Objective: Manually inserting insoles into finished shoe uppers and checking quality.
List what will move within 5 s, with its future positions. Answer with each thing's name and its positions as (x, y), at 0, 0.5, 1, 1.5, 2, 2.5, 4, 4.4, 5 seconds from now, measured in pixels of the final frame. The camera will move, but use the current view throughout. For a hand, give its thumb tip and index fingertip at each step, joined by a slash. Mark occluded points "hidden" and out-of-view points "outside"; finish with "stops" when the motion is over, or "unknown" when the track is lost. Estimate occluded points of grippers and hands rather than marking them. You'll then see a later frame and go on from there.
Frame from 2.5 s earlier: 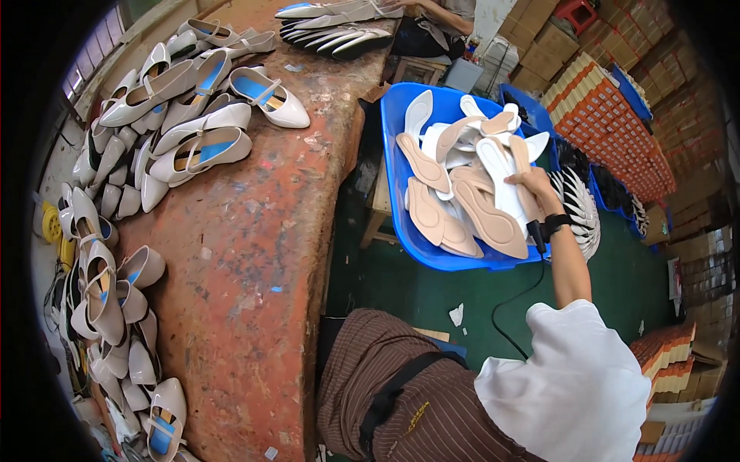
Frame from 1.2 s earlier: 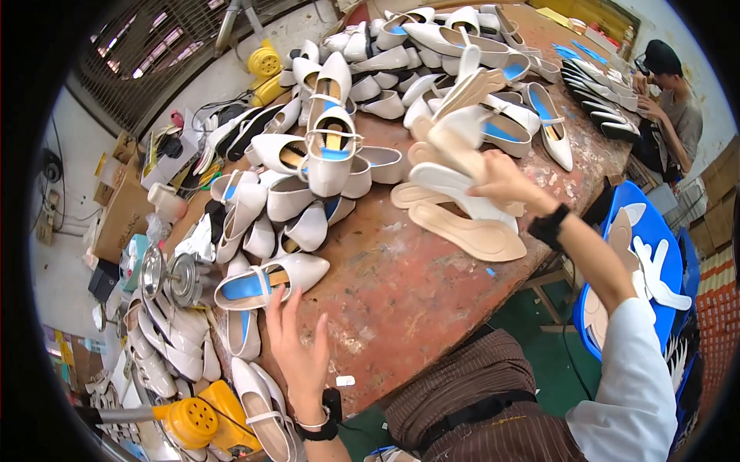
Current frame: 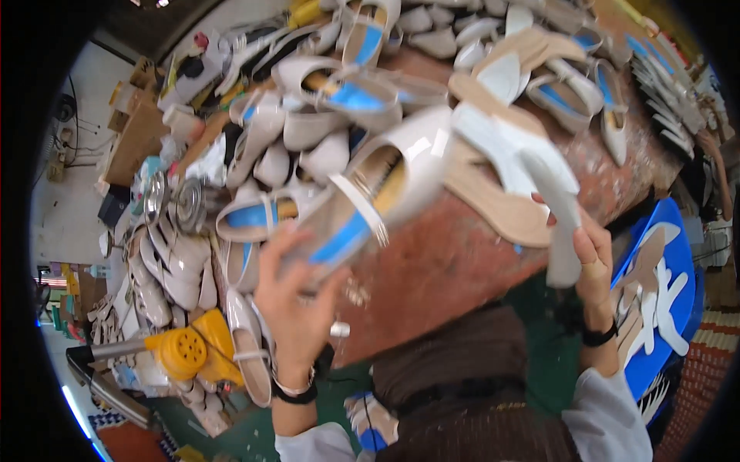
cream pointed strap shoe: (376, 191) (363, 316) (362, 323) (371, 324) (393, 274) (396, 271) (282, 342) stops
cream pointed strap shoe: (341, 92) (341, 92) (341, 92) (341, 92) (341, 92) (341, 92) (341, 92) (370, 149) (370, 269)
beige insole with white back: (557, 214) (408, 303) (402, 315) (398, 308) (396, 324) (379, 278) (282, 356) stops
beige insole with white back: (497, 202) (497, 202) (497, 202) (497, 202) (497, 202) (497, 202) (489, 203) (529, 205) (523, 241)
left hand: (340, 273)/(323, 266) (379, 360)/(299, 333) (371, 371)/(310, 331) (338, 349)/(333, 337) (429, 354)/(418, 330) (434, 349)/(423, 334) (374, 233)/(335, 178) (407, 225)/(388, 211) (494, 205)/(484, 177)
right hand: (577, 231)/(546, 216) (394, 330)/(380, 324) (377, 346)/(365, 338) (388, 342)/(384, 332) (409, 332)/(390, 313) (393, 291)/(383, 269) (490, 218)/(500, 190) (515, 212)/(517, 182) (514, 247)/(505, 217)

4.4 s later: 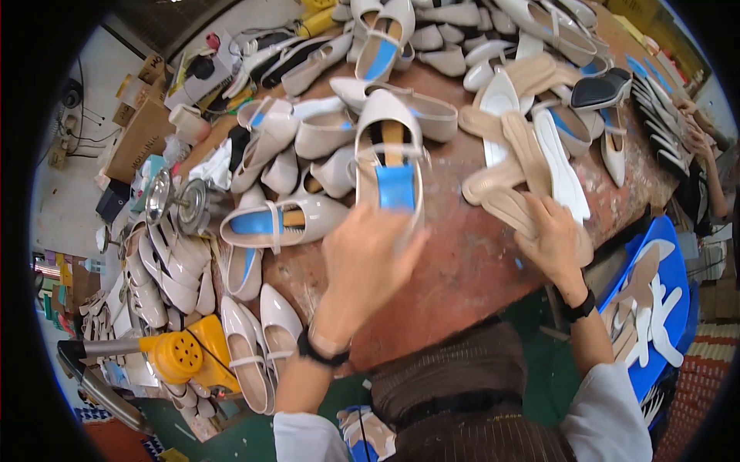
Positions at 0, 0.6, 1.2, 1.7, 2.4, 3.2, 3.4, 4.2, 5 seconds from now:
cream pointed strap shoe: (388, 162) (377, 278) (377, 278) (369, 331) (382, 327) (397, 281) (397, 283) (397, 279) (277, 342)
beige insole with white back: (534, 223) (528, 257) (513, 245) (405, 306) (398, 312) (401, 329) (381, 291) (396, 295) (275, 358)
beige insole with white back: (562, 164) (562, 164) (562, 164) (562, 164) (562, 164) (562, 164) (562, 164) (562, 164) (538, 167)
left hand: (424, 236)/(407, 221) (502, 221)/(494, 195) (397, 338)/(382, 312) (379, 374)/(307, 338) (352, 361)/(337, 335) (422, 364)/(418, 336) (426, 360)/(421, 339) (431, 366)/(427, 339) (303, 406)/(293, 395)
right hand: (521, 228)/(524, 201) (519, 262)/(513, 233) (530, 269)/(523, 235) (393, 338)/(382, 330) (364, 359)/(350, 354) (419, 343)/(405, 328) (393, 302)/(381, 282) (380, 274)/(380, 263) (539, 182)/(551, 165)

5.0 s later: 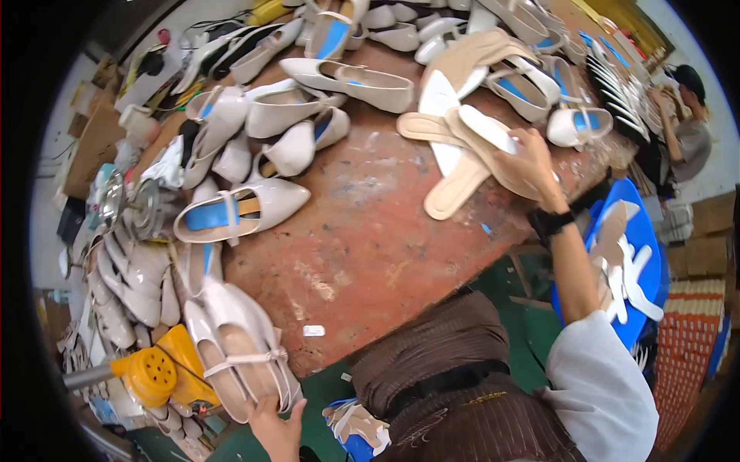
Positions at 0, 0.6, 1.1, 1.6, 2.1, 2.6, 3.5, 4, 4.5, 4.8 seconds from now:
cream pointed strap shoe: (289, 111) (288, 112) (360, 294) (354, 310) (356, 309) (354, 302) (359, 256) (353, 261) (345, 285) (219, 338)
beige insole with white back: (499, 136) (553, 182) (447, 241) (377, 292) (383, 288) (368, 283) (349, 264) (364, 267) (338, 297) (222, 355)
left hand: (286, 406)/(274, 396) (287, 125)/(275, 104) (343, 351)/(338, 347) (372, 352)/(277, 342) (362, 357)/(307, 319) (351, 336)/(324, 321) (410, 334)/(399, 317) (406, 334)/(395, 309) (373, 368)/(360, 354) (268, 407)/(249, 401)
right hand: (501, 150)/(512, 134) (569, 173)/(543, 141) (467, 257)/(450, 228) (369, 328)/(360, 324) (361, 346)/(330, 344) (385, 306)/(364, 296) (367, 280)/(350, 256) (356, 267)/(347, 239) (385, 265)/(370, 258) (487, 155)/(500, 137)

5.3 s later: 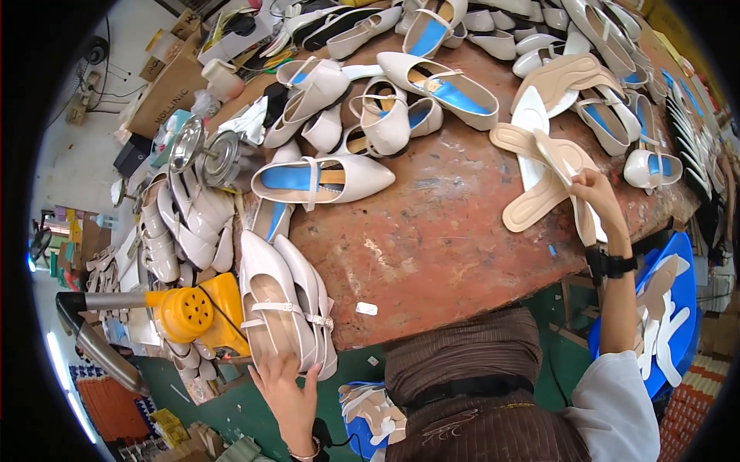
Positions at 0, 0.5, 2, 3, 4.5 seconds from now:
cream pointed strap shoe: (384, 115) (384, 115) (392, 147) (396, 304) (429, 261)
beige insole with white back: (592, 208) (586, 228) (591, 257) (423, 295) (426, 256)
beige padded insole: (567, 179) (553, 154) (519, 151) stops
left hand: (311, 368)/(296, 357) (574, 186)/(562, 163) (389, 204)/(373, 181) (407, 354)/(321, 316) (455, 340)/(448, 320)
right hand: (569, 190)/(576, 188) (547, 195)/(557, 181) (608, 253)/(592, 227) (410, 326)/(402, 320) (427, 279)/(422, 256)

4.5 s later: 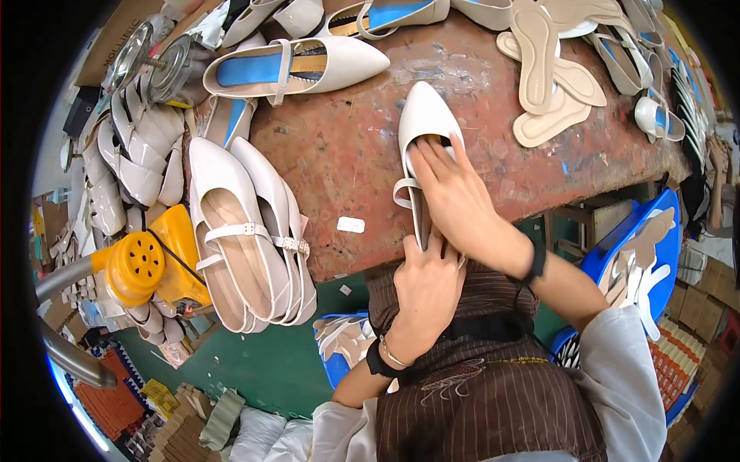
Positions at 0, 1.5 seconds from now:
right hand: (426, 187)/(420, 159) (421, 167)/(429, 137)

